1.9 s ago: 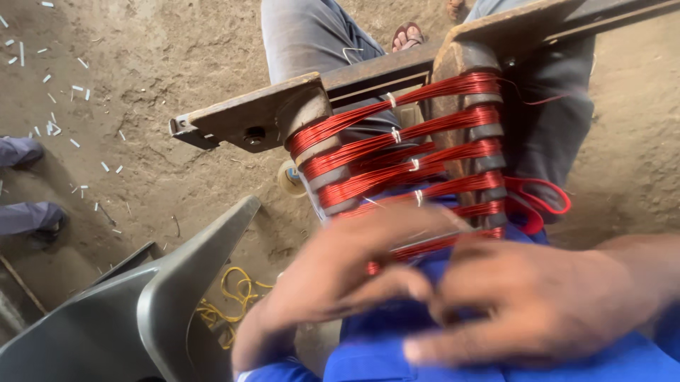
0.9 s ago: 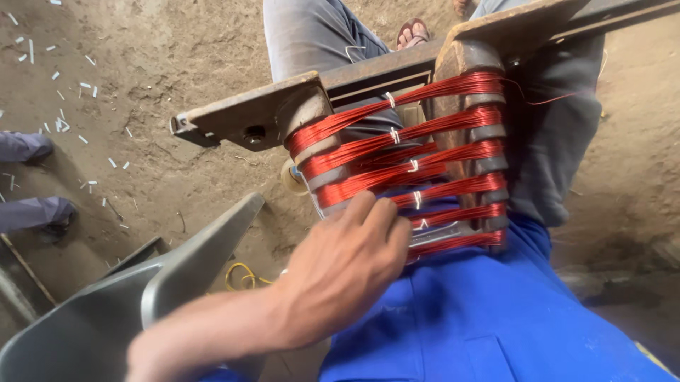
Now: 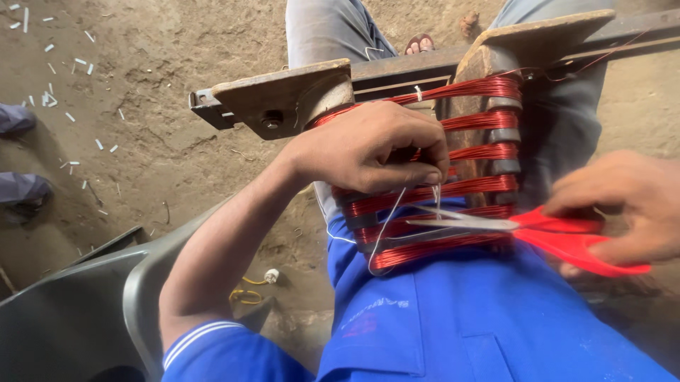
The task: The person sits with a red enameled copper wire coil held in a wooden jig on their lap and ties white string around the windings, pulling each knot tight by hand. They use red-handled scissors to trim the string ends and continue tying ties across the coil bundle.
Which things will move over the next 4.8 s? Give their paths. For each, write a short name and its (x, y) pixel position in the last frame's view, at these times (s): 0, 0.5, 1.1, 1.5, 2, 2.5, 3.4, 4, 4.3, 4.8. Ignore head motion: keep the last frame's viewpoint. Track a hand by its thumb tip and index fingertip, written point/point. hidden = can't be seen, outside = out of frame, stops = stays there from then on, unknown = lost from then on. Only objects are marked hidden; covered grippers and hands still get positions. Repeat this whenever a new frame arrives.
red-handled scissors: (523, 226) (508, 218) (515, 225) (633, 236) (530, 221) stops
long white string: (404, 194) (406, 195) (405, 195) (350, 226) (446, 180) (451, 289) (421, 241) (429, 243) (442, 241) (451, 240)
left hand: (431, 180)/(430, 170) (437, 183)/(434, 170) (438, 166)/(430, 160) (350, 211)/(355, 195) (432, 211)/(434, 190) (391, 246)/(373, 229) (391, 283)/(395, 267) (421, 280)/(429, 259) (419, 250)/(431, 233) (422, 230)/(418, 221)
right hand: (577, 268)/(549, 224) (564, 257)/(535, 211) (572, 253)/(547, 216) (582, 274)/(579, 243) (521, 275)/(505, 226) (517, 303)/(494, 284) (453, 257)/(436, 239) (447, 246)/(430, 243) (462, 262)/(442, 234) (494, 271)/(451, 252)

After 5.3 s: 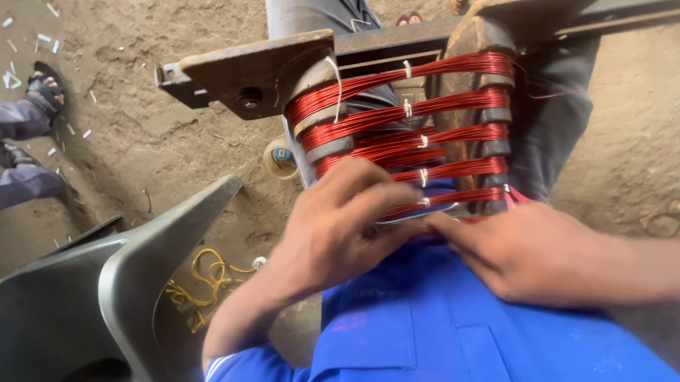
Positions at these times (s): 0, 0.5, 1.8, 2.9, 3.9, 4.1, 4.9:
long white string: (416, 215) (432, 226) (433, 223) (449, 242) (442, 225) (439, 224) (436, 244)
left hand: (414, 232)/(415, 203) (418, 270)/(413, 254) (422, 242)/(425, 220) (408, 251)/(436, 242) (437, 243)/(427, 229) (430, 247)/(432, 228) (417, 236)/(411, 218)
right hand: (467, 252)/(433, 220) (447, 232)/(432, 230) (445, 244)/(443, 230) (465, 280)/(466, 269) (458, 253)/(453, 220) (456, 235)/(448, 214) (446, 255)/(435, 231)

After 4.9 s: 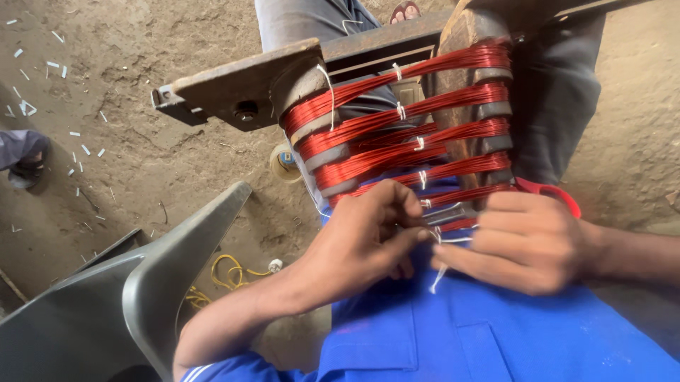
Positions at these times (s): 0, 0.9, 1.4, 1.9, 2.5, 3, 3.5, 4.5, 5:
red-handled scissors: (537, 191) (537, 191) (537, 191) (537, 191) (537, 191) (535, 201) (662, 192) (531, 218) (518, 219)
long white string: (440, 246) (428, 245) (436, 235) (435, 230) (428, 223) (435, 199) (427, 223) (422, 202) (431, 211)
left hand: (421, 238)/(413, 221) (408, 249)/(414, 231) (427, 248)/(426, 223) (401, 255)/(387, 244) (353, 346)/(343, 282) (422, 244)/(428, 227) (414, 232)/(393, 216) (417, 184)/(406, 171) (430, 191)/(466, 189)
right hand: (451, 257)/(438, 235) (452, 250)/(441, 225) (457, 234)/(456, 224) (462, 235)/(479, 232) (558, 230)/(551, 206) (551, 229)/(557, 203) (604, 251)/(588, 215) (591, 263)/(583, 222) (578, 259)/(584, 217)

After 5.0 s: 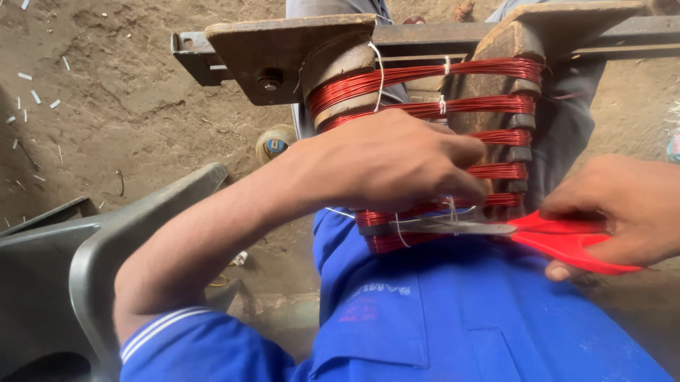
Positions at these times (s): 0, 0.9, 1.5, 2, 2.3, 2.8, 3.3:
red-handled scissors: (523, 229) (512, 228) (597, 237) (511, 229) (509, 232) (537, 217) (537, 217)
winding jig with red copper coils: (442, 115) (442, 115) (442, 115) (445, 119) (449, 117) (448, 121) (452, 104)
long white string: (448, 210) (453, 214) (273, 261) hidden hidden hidden hidden
left hand: (452, 190)/(485, 193) (435, 197)/(459, 190) (203, 269)/(213, 255) (309, 99)/(324, 75) (334, 92)/(364, 69) (248, 92)/(252, 77) (384, 92)/(394, 76)
right hand: (562, 275)/(567, 238) (545, 278)/(555, 239) (581, 260)/(572, 230) (513, 250)/(513, 226) (509, 244)/(504, 210) (512, 115)/(528, 66) (521, 88)/(531, 77)

